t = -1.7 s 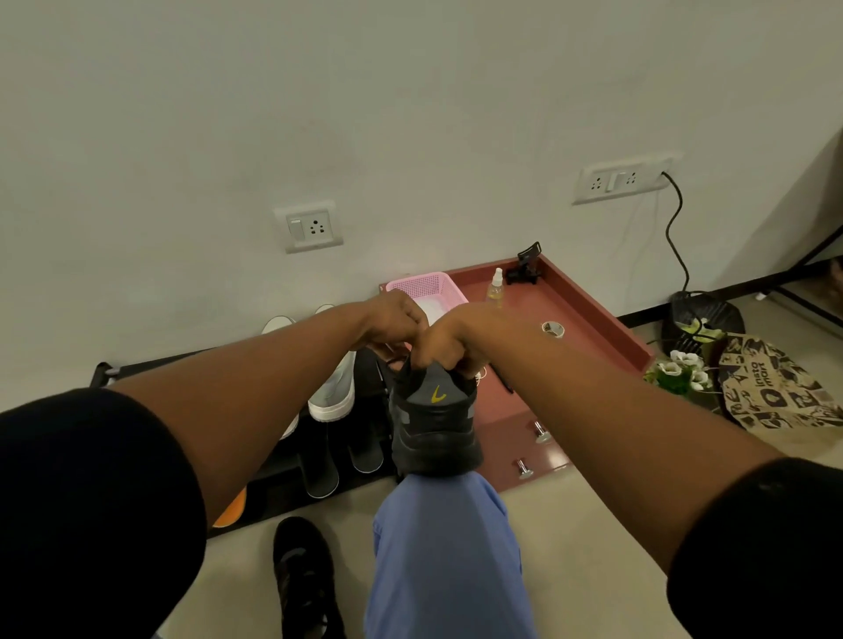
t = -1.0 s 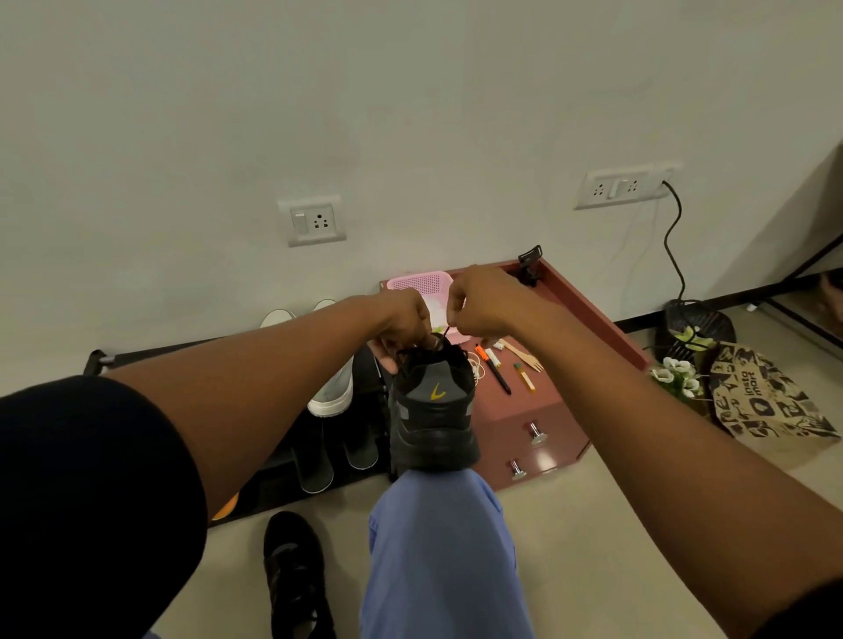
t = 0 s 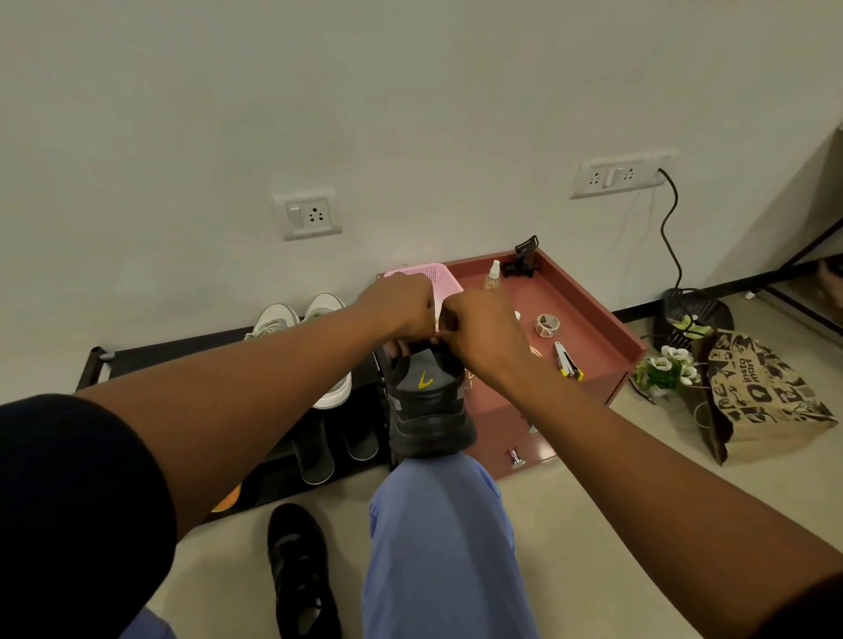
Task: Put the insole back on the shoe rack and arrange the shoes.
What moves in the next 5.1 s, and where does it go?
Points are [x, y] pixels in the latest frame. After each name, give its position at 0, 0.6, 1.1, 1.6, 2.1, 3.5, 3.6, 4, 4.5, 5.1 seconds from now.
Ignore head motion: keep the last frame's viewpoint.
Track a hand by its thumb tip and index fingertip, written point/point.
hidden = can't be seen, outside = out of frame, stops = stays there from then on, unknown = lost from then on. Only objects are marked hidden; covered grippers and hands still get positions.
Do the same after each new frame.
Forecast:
left hand: [428, 333]/[422, 334] [426, 337]/[418, 333] [409, 340]/[417, 333] [413, 330]/[408, 331] [403, 336]/[399, 334] [423, 337]/[424, 318] [424, 340]/[421, 320] [424, 337]/[418, 308] [433, 331]/[421, 328] [423, 343]/[408, 330]
right hand: [439, 330]/[444, 331] [459, 345]/[450, 336] [451, 344]/[435, 335] [439, 338]/[432, 340] [428, 324]/[432, 322] [420, 318]/[439, 331] [420, 320]/[440, 331] [438, 343]/[441, 334] [442, 334]/[448, 332] [433, 333]/[440, 330]

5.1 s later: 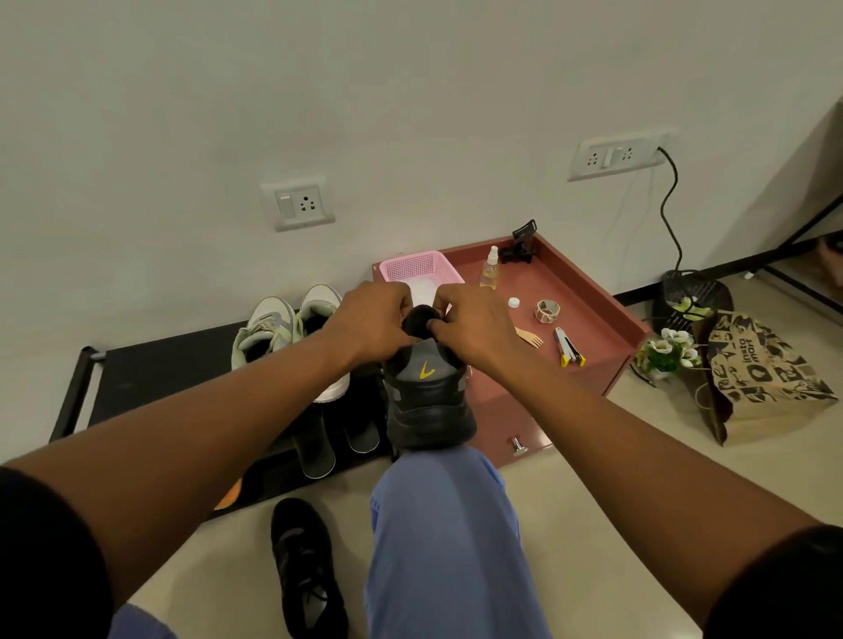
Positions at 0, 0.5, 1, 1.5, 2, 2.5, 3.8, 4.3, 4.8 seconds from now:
black sneaker with yellow logo: [427, 379] [422, 377] [297, 375] outside [202, 608] [228, 594] [227, 602] outside outside
black sneaker: [307, 569] [307, 569] [307, 569] [307, 569] [307, 569] [307, 569] [265, 559] outside outside
left hand: [422, 333]/[406, 319] [410, 311]/[405, 309] [284, 309]/[251, 303] [124, 568]/[107, 569] [188, 612]/[193, 606] [226, 627]/[218, 608] outside outside outside
right hand: [432, 322]/[439, 318] [437, 327]/[461, 333] [319, 290]/[345, 310] [183, 547]/[182, 548] [224, 596]/[223, 600] [255, 604]/[258, 606] [284, 634]/[287, 636] [223, 637]/[223, 634] [86, 611]/[99, 613]

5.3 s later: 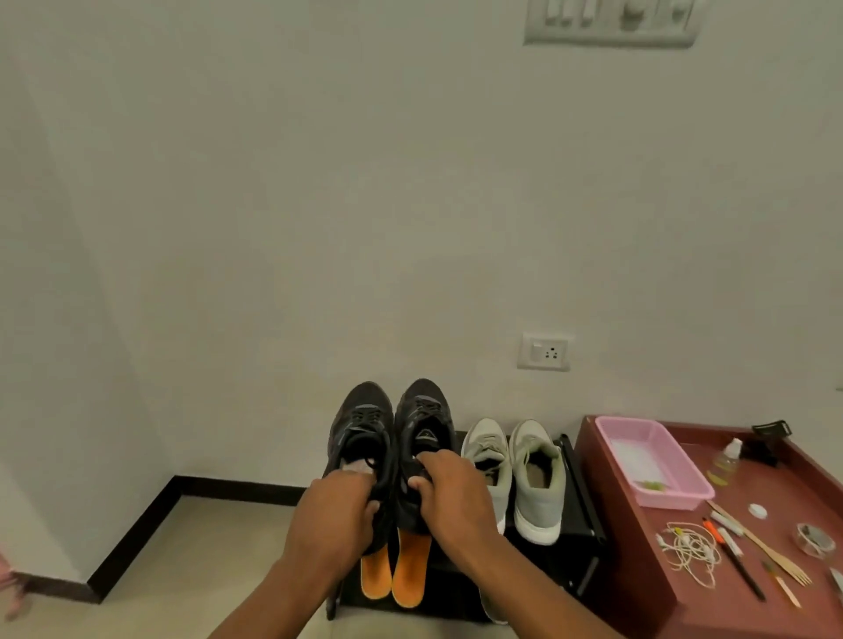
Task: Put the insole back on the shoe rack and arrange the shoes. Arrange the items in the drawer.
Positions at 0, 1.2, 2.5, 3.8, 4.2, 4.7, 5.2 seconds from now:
black sneaker with yellow logo: [360, 448] [395, 446] [447, 479] hidden hidden hidden hidden
black sneaker: [424, 441] [431, 453] [439, 478] stops
left hand: [380, 491]/[381, 489] [436, 485]/[438, 479] outside outside/[795, 625] outside/[791, 620] outside/[797, 618] outside/[796, 621]
right hand: [413, 471]/[415, 471] [440, 484]/[444, 466] outside outside outside outside outside

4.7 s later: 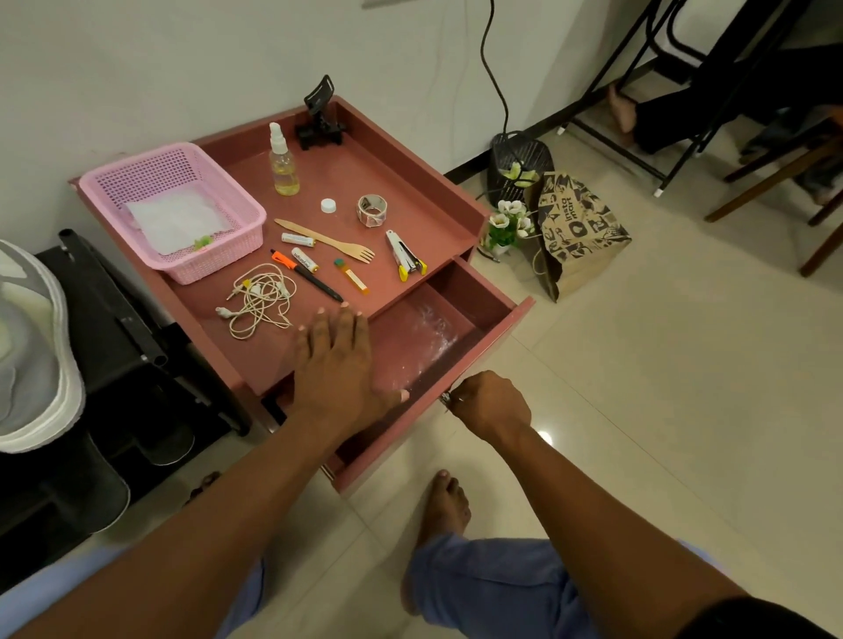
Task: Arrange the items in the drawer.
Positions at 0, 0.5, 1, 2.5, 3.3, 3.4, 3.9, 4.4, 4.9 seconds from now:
red drawer with metal knob: [419, 362] [426, 379] [420, 392] stops
white wired earphones: [259, 298] [259, 298] [259, 298] [258, 307] [309, 309] [314, 308] [320, 279] [303, 296] [302, 292]
left hand: [411, 386]/[358, 307] [414, 390]/[359, 309] [405, 381]/[359, 310] [222, 317]/[195, 276] [278, 286]/[293, 279] [270, 288]/[292, 278] [330, 307]/[324, 273] [288, 283]/[298, 271] [278, 276]/[295, 267]
right hand: [452, 400]/[454, 397] [476, 419]/[477, 410] [514, 420]/[507, 413] [264, 290]/[271, 283] [322, 259]/[316, 266] [329, 259]/[319, 265] [334, 244]/[311, 244] [346, 269]/[340, 255] [322, 288]/[316, 280]

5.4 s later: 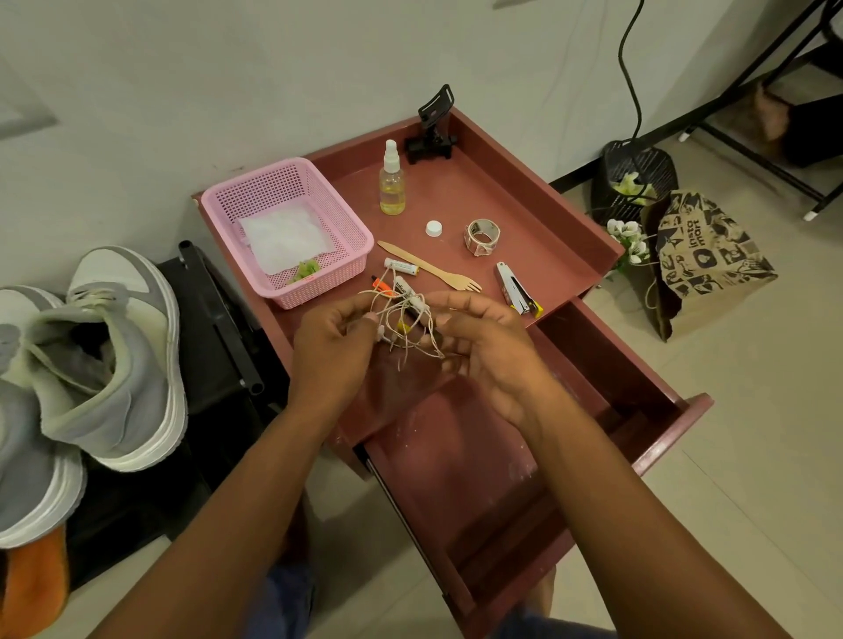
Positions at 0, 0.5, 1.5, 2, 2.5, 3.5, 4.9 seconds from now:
white wired earphones: [407, 323] [402, 330] [411, 324] [416, 324] [418, 327] [389, 342] [451, 318]
left hand: [378, 315]/[395, 293] [397, 313]/[406, 299] [377, 307]/[392, 296] [410, 307]/[421, 275] [422, 354]/[439, 347] [370, 299]/[387, 311] [445, 322]/[450, 298]
right hand: [437, 324]/[425, 304] [428, 332]/[410, 310] [454, 294]/[432, 306] [439, 317]/[410, 309] [502, 251]/[470, 237] [440, 318]/[425, 332] [502, 249]/[483, 249]

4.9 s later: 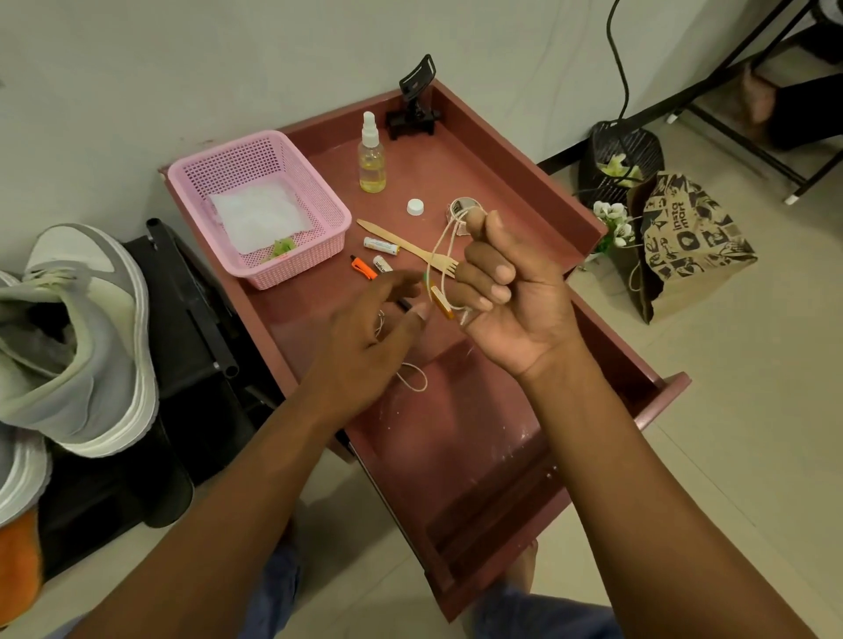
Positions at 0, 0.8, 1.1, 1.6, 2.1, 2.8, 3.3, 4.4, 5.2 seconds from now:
white wired earphones: [428, 296] [424, 343] [391, 324] [413, 331] [410, 322] [362, 331] [392, 334] [411, 295] [406, 275]
left hand: [422, 301]/[428, 276] [422, 337]/[446, 313] [375, 295]/[398, 273] [415, 309]/[426, 295] [428, 317]/[429, 286] [361, 255]/[400, 297] [406, 316]/[388, 342] [417, 293]/[423, 310] [346, 294]/[365, 286]
right hand: [480, 224]/[460, 224] [458, 266]/[435, 244] [422, 264]/[429, 318] [442, 291]/[434, 314] [443, 289]/[438, 313] [437, 303]/[426, 332] [438, 299]/[423, 323] [485, 243]/[455, 234] [541, 232]/[520, 213]

